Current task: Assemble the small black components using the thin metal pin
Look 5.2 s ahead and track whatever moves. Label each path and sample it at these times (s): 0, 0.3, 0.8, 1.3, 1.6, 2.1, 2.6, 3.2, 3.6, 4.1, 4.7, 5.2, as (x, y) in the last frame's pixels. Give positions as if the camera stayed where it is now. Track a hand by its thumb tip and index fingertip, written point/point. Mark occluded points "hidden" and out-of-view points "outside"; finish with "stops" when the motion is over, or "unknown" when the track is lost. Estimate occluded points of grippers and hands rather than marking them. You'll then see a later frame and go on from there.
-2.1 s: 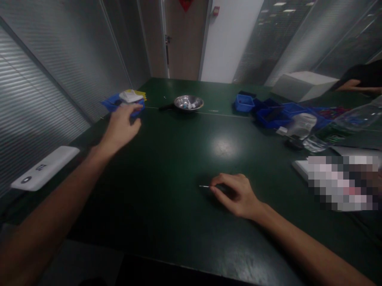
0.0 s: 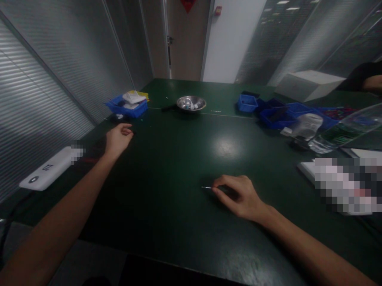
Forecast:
small black component: (128, 132) (130, 132) (138, 132) (198, 185) (198, 189) (196, 186) (198, 189) (196, 190) (187, 180) (137, 133) stops
left hand: (133, 134)/(132, 127) (133, 137)/(135, 128) (145, 136)/(144, 126) (198, 190)/(211, 171) (198, 195)/(212, 174) (194, 192)/(210, 171) (203, 197)/(214, 175) (202, 197)/(215, 176) (183, 180)/(198, 164) (136, 137)/(138, 129) (129, 133)/(126, 133) (138, 130)/(139, 127)

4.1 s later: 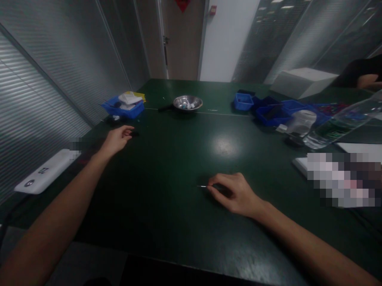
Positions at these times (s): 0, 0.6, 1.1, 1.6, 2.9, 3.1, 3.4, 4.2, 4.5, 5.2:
left hand: (133, 138)/(135, 130) (126, 134)/(123, 134) (134, 130)/(135, 128) (136, 133)/(136, 130) (135, 132)/(136, 130) (138, 130)/(140, 130) (139, 129)/(140, 130) (142, 134)/(140, 136) (142, 133)/(140, 136) (143, 131)/(141, 134)

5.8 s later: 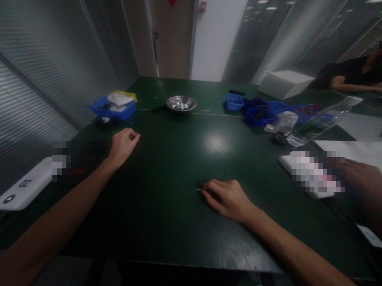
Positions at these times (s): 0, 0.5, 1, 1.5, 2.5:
thin metal pin: (199, 190) (200, 181) (192, 180) (191, 185) (197, 179)
left hand: (141, 137)/(139, 139) (186, 183)/(187, 181) (184, 185)/(190, 180) (185, 181)/(186, 181) (184, 177)/(184, 176)
right hand: (206, 194)/(205, 193) (206, 184)/(205, 185) (195, 184)/(195, 189) (195, 189)/(195, 194) (201, 182)/(199, 187)

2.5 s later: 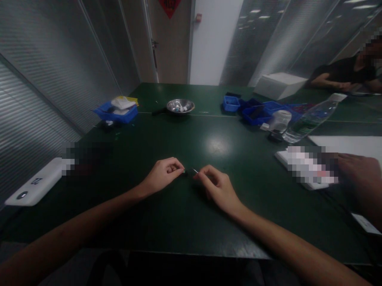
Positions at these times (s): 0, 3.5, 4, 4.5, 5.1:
thin metal pin: (196, 172) hidden hidden hidden (201, 177)
small black component: hidden hidden hidden (171, 146) (192, 174)
left hand: (184, 171)/(183, 171) (138, 130)/(133, 129) (138, 129)/(133, 129) (169, 149)/(173, 148) (193, 179)/(196, 175)

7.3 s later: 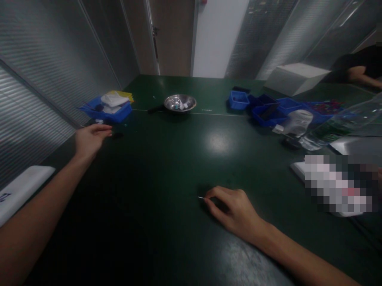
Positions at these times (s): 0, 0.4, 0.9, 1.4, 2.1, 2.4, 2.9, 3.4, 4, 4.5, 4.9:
small black component: (118, 136) (118, 136) (118, 136) (118, 136) hidden hidden hidden (122, 135) (193, 197) (193, 199) (192, 200)
left hand: (112, 132)/(110, 127) (119, 131)/(115, 128) (118, 132)/(116, 127) (120, 137)/(122, 134) (120, 139)/(125, 132) (121, 141)/(126, 133) (123, 141)/(124, 129) (123, 138)/(122, 131) (190, 200)/(201, 182) (191, 205)/(198, 196) (192, 205)/(195, 201)

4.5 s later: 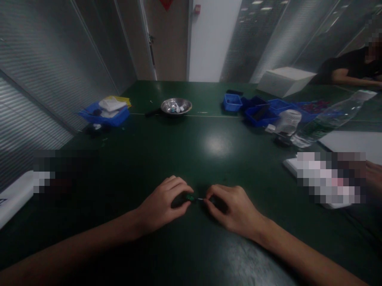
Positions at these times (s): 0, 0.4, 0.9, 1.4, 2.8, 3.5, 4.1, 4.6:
small black component: (189, 197) (189, 198) (189, 199) (188, 198) (126, 139) stops
left hand: (188, 203)/(195, 194) (189, 203)/(191, 198) (191, 205)/(193, 201) (191, 203)/(194, 199) (127, 144)/(121, 142) (119, 145)/(115, 146) (126, 136)/(124, 134) (125, 133)/(125, 131)

